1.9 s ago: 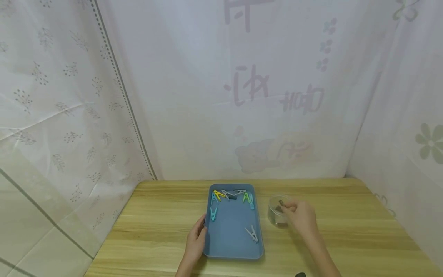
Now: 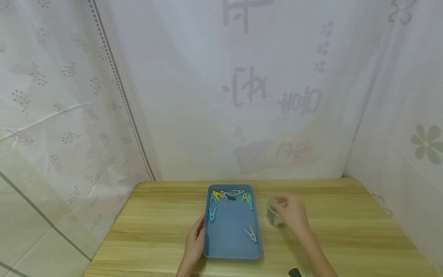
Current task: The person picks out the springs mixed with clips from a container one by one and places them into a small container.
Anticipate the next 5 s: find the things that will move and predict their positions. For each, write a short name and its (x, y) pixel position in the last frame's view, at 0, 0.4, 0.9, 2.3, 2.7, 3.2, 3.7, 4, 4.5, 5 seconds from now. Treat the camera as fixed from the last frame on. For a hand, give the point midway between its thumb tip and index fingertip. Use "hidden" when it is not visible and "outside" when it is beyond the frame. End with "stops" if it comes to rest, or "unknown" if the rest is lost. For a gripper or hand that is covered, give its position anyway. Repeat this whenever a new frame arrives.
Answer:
right hand: (283, 201) (278, 200) (268, 200) (254, 198) (253, 197) (250, 196) (248, 196) (246, 196) (243, 196) (242, 197)

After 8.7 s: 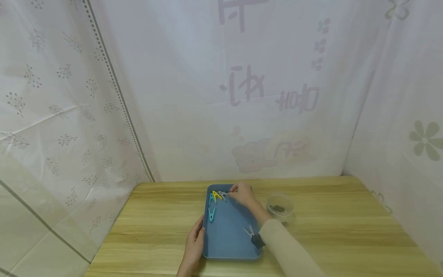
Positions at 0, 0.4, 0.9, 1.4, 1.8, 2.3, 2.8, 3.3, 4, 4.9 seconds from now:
small dark metal spring: (229, 192) (229, 192) (230, 192) (231, 192) (232, 192) (234, 192) (236, 193) (240, 194) (247, 195) (257, 195)
right hand: (237, 194) (238, 194) (239, 194) (239, 194) (240, 195) (242, 195) (244, 196) (248, 197) (254, 198) (266, 198)

